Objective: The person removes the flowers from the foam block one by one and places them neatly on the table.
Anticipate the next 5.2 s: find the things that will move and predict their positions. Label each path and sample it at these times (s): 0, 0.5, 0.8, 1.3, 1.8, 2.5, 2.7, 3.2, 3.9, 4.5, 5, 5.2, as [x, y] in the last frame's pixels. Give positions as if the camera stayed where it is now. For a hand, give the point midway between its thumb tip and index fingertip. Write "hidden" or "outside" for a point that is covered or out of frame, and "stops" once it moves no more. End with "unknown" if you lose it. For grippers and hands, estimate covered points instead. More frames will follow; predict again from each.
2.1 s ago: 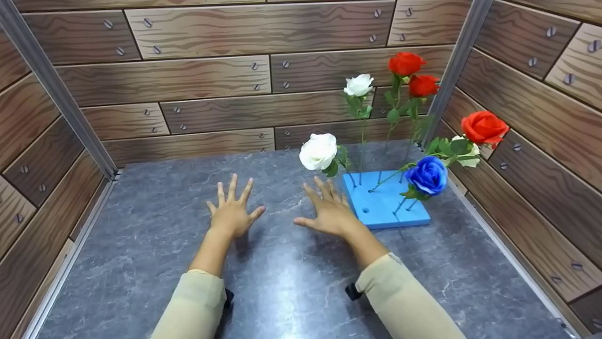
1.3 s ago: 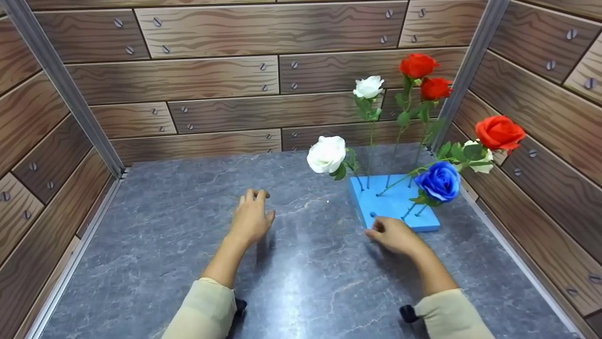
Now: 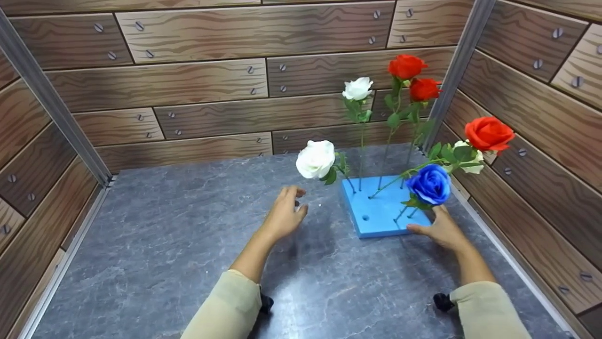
white rose: [316, 160] [316, 160] [316, 160] [316, 160] [316, 160] [321, 159] [320, 155] [296, 132] [294, 107] [296, 113] [305, 117] [306, 121]
left hand: [315, 203] [327, 202] [337, 200] [342, 193] [354, 189] [358, 185] [359, 183] [350, 177] [344, 177] [341, 185] [341, 191] [340, 193]

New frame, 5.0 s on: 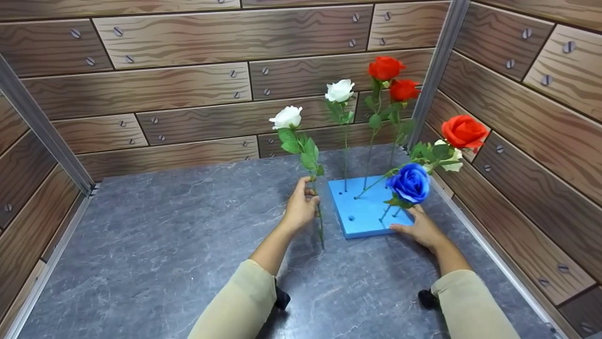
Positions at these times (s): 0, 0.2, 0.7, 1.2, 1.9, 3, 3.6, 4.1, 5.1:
white rose: [287, 120] [288, 124] [292, 135] [295, 152] [305, 166] [310, 168] stops
left hand: [326, 192] [325, 194] [325, 202] [327, 209] [330, 217] [335, 222] [334, 216] [344, 208] [383, 213]

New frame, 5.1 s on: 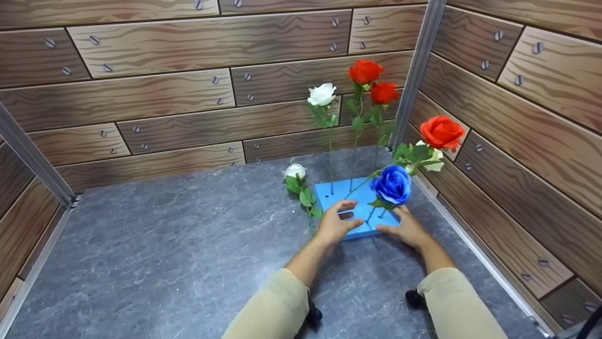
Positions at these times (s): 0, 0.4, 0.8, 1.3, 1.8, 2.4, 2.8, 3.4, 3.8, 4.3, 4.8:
blue rose: [391, 186] [391, 186] [394, 189] [390, 183] [383, 174] [359, 142] [346, 134] [336, 135] [336, 139] [328, 140] [315, 141]
left hand: [368, 214] [377, 217] [381, 217] [380, 216] [380, 212] [374, 205] [367, 206] [360, 209] [356, 214] [347, 215] [333, 215]

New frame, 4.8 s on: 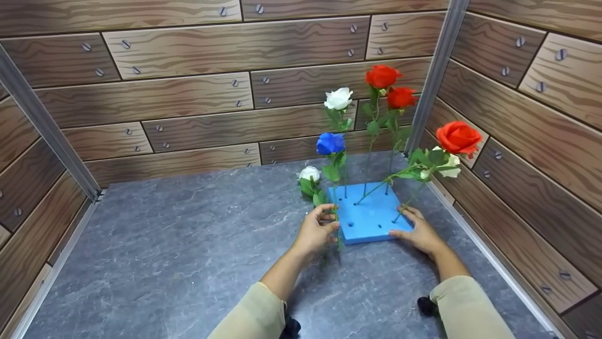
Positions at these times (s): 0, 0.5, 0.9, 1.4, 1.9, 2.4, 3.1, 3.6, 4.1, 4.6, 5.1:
blue rose: [330, 144] [319, 148] [313, 151] [301, 164] [293, 178] [291, 185] stops
left hand: [346, 218] [337, 219] [331, 221] [320, 227] [315, 232] [314, 237] [311, 242] [317, 227] [328, 214] [342, 209] [356, 213]

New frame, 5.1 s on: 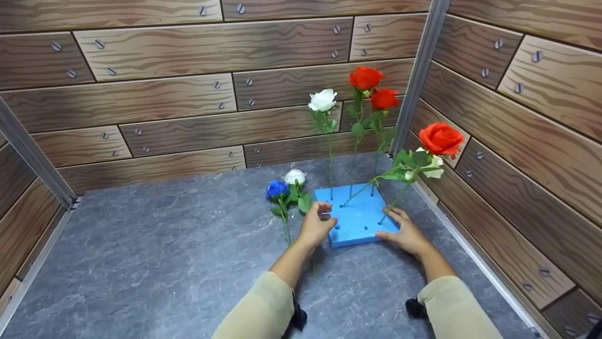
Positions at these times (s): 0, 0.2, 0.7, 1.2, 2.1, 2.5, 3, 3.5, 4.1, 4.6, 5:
pale yellow rose: [430, 165] [430, 165] [430, 165] [430, 165] [429, 167] [420, 157] [396, 140] [374, 134] [361, 110] [335, 97] [320, 93]
left hand: [342, 216] [346, 213] [352, 208] [357, 205] [359, 203] [359, 202] [356, 200] [353, 198] [355, 188] [350, 187] [345, 187]

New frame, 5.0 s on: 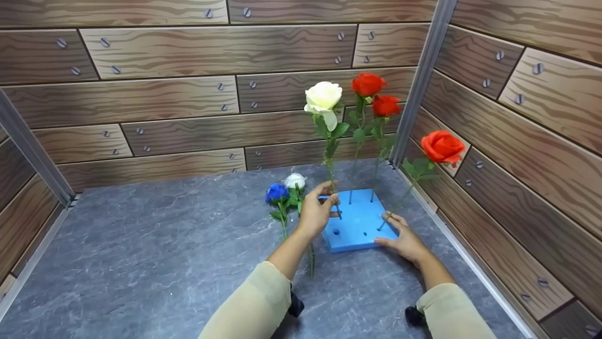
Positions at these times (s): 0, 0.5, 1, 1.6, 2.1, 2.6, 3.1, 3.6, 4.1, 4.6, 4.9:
pale yellow rose: [324, 98] [308, 102] [298, 111] [287, 124] [271, 133] [265, 143] [250, 159] [248, 175] [248, 191] stops
left hand: [346, 192] [333, 192] [324, 197] [311, 207] [300, 214] [294, 220] [284, 229] [279, 240] [281, 249] [279, 251] [283, 243]

